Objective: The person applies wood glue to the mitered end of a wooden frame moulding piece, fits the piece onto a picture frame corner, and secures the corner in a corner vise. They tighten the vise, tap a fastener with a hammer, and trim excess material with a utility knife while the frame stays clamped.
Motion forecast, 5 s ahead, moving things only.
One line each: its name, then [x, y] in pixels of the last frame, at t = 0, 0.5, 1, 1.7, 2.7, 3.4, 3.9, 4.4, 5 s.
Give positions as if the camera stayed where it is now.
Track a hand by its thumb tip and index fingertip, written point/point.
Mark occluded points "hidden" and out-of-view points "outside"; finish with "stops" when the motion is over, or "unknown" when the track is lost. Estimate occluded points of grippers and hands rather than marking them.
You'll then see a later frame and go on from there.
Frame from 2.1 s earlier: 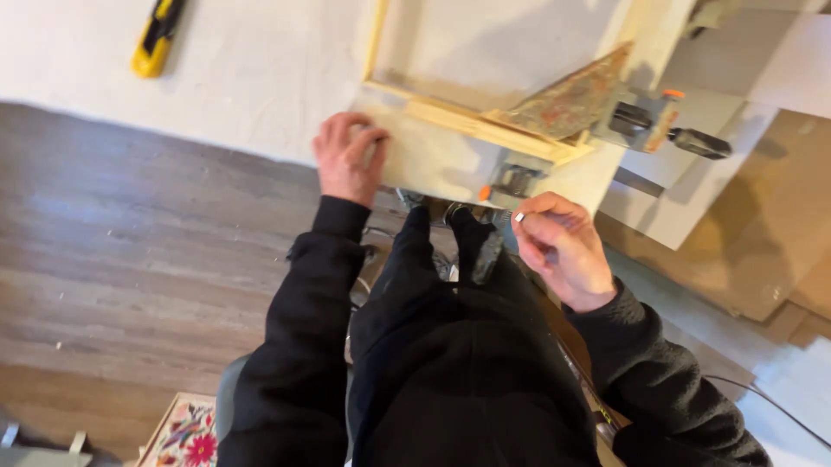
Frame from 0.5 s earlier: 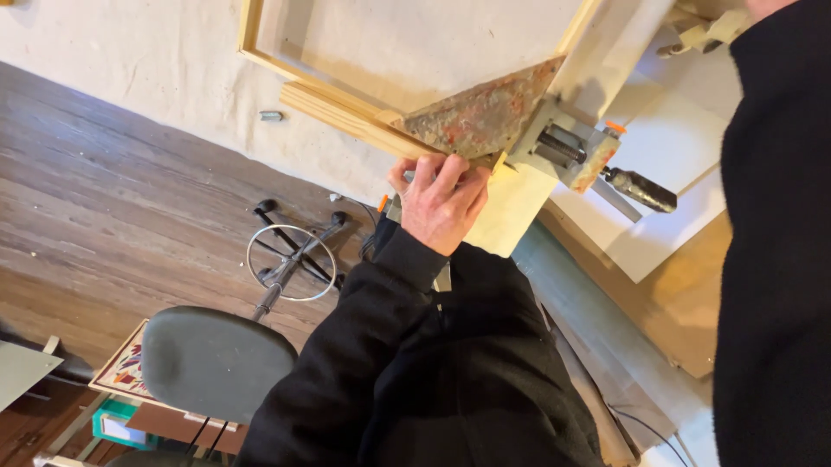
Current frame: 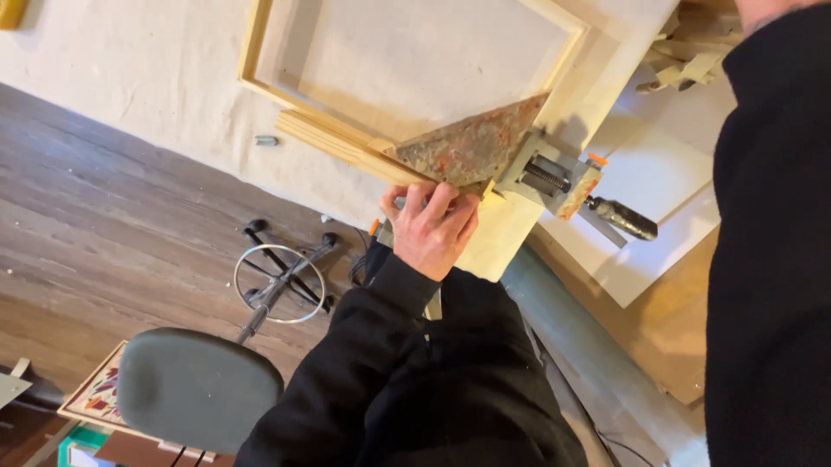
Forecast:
hammer with wooden handle: hidden hidden [553, 254] [514, 264] [551, 296] [510, 245] [559, 264] [522, 243] [617, 237]
left hand: [476, 207]/[474, 199] [475, 204]/[472, 196] [475, 208]/[471, 201] [472, 211]/[471, 199] [475, 214]/[481, 165] [471, 195]/[491, 125] stops

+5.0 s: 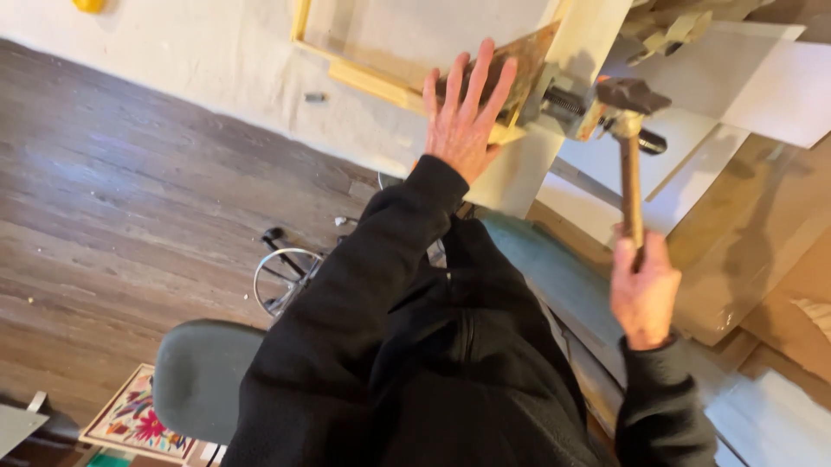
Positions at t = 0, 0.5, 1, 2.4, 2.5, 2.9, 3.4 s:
hammer with wooden handle: [630, 162] outside hidden hidden hidden hidden hidden
short wooden spacer strip: [396, 93] [396, 93] [396, 93] [396, 93] [396, 93] [396, 93] [378, 100]
gray corner vise with black handles: [545, 104] [554, 104] [535, 127] [520, 119] [516, 120] [527, 112] [517, 116]
left hand: [497, 148]/[510, 61] [445, 205]/[437, 191] [442, 232]/[424, 240] [409, 241]/[433, 248] [420, 248]/[415, 240] [410, 246]/[428, 243] [456, 138]/[438, 74]
right hand: [623, 238]/[625, 229] outside [603, 178]/[615, 181] [644, 136]/[650, 126] [655, 133]/[640, 142] [647, 150]/[654, 124] [661, 116]/[683, 78]

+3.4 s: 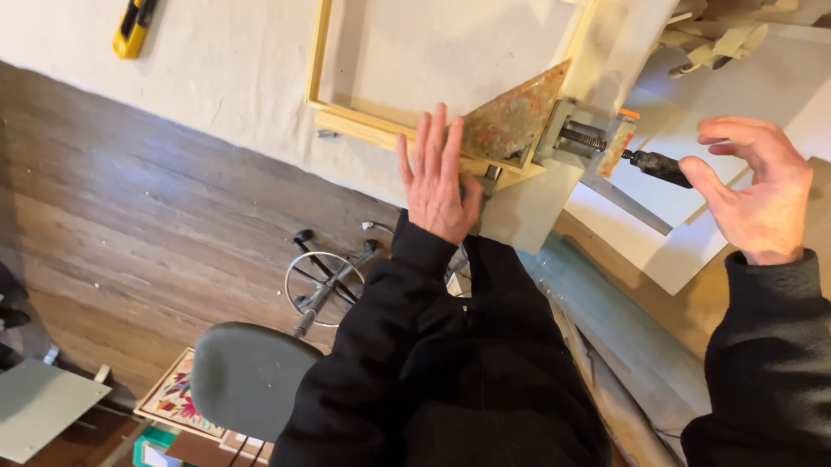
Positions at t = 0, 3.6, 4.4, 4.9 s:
light wooden picture frame: [448, 67] hidden [443, 12] [443, 12]
short wooden spacer strip: [392, 139] [402, 121] stops
yellow and black utility knife: [135, 23] [135, 23] [384, 230] [526, 225]
right hand: [685, 161]/[710, 124] [281, 160]/[279, 136] [408, 218]/[405, 169] [523, 192]/[533, 182]

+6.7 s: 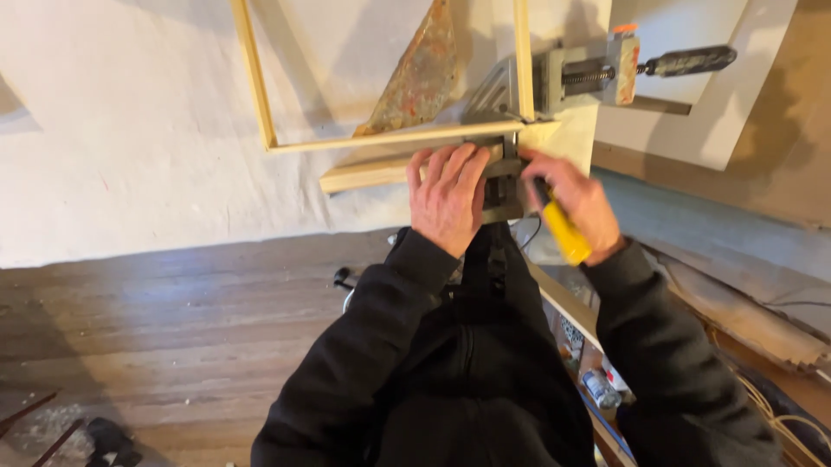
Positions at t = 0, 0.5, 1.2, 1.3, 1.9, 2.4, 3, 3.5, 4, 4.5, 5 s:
yellow and black utility knife: [556, 217] [557, 222] [632, 209] [619, 220] [396, 338] [292, 388] [253, 452] [257, 437] [295, 397] outside [110, 349]
left hand: [480, 188]/[483, 154] [477, 186]/[482, 153] [477, 191]/[477, 155] [487, 205]/[483, 166] [387, 277]/[392, 274] [279, 321]/[305, 336] [324, 319]/[308, 302] [327, 347]/[296, 324] [316, 318]/[316, 311] [297, 331]/[323, 347] [265, 263]/[220, 246]
right hand: [539, 185]/[540, 167] [544, 188]/[542, 168] [580, 200]/[585, 182] [586, 208]/[583, 190] [449, 277]/[445, 256] [391, 300]/[388, 277] [356, 333]/[360, 302] [357, 312]/[361, 296] [385, 311]/[386, 282] [330, 331]/[319, 311] [363, 312]/[331, 296]

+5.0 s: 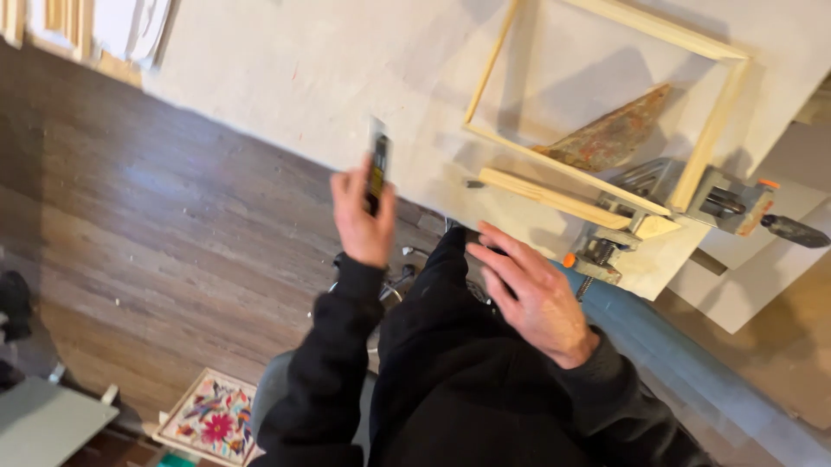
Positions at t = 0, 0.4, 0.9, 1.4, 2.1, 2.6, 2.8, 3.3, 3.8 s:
light wooden picture frame: [604, 91] [604, 91] [616, 88] [601, 106] [605, 108] [598, 105] [591, 106] [588, 96] [597, 91]
paint-stained triangular plate: [613, 135] [613, 135] [613, 135] [613, 135] [613, 135] [613, 135] [605, 120] [672, 145] [663, 154]
yellow and black utility knife: [377, 171] [419, 90] [543, 75] stops
left hand: [392, 188]/[371, 151] [359, 112]/[340, 78] [468, 96]/[474, 61] [455, 119]/[459, 80] [455, 128]/[454, 89] [529, 111]/[538, 71] [559, 120]/[574, 90] [623, 148]/[656, 113] [616, 153]/[646, 121]
right hand: [493, 270]/[481, 241] [752, 168]/[757, 152] [725, 96]/[717, 94] [705, 120]/[729, 100] [712, 122]/[730, 102] [708, 119]/[725, 103] [703, 111]/[718, 99] [690, 101]/[705, 89] [695, 98]/[706, 86]

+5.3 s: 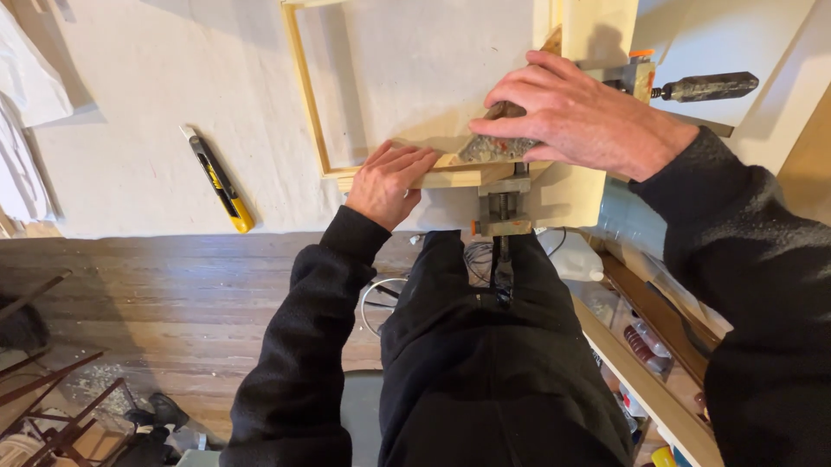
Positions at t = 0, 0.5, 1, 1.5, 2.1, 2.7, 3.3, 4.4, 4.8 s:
paint-stained triangular plate: [513, 125] [505, 125] [505, 129] [503, 128] [500, 122] [510, 105] [514, 101] [516, 103] [515, 112]
short wooden spacer strip: [435, 178] [437, 175] [433, 179] [462, 176] [461, 178] [482, 170] [484, 168] [479, 167] [461, 188]
gray corner vise with black handles: [513, 182] [513, 182] [513, 182] [513, 182] [513, 182] [550, 121] [553, 120] [560, 119] [562, 126]
left hand: [412, 191]/[434, 153] [412, 190]/[432, 154] [414, 196]/[428, 161] [460, 200]/[495, 173] [488, 200]/[511, 175] [486, 193]/[507, 174] [492, 190]/[511, 172] [491, 192]/[508, 170] [515, 200]/[537, 161]
right hand: [531, 167]/[478, 128] [528, 166]/[477, 126] [521, 163]/[481, 120] [517, 159]/[480, 119] [532, 155]/[510, 121] [509, 286]/[495, 284] [513, 285]/[488, 275] [507, 283]/[482, 300] [603, 29]/[603, 12]

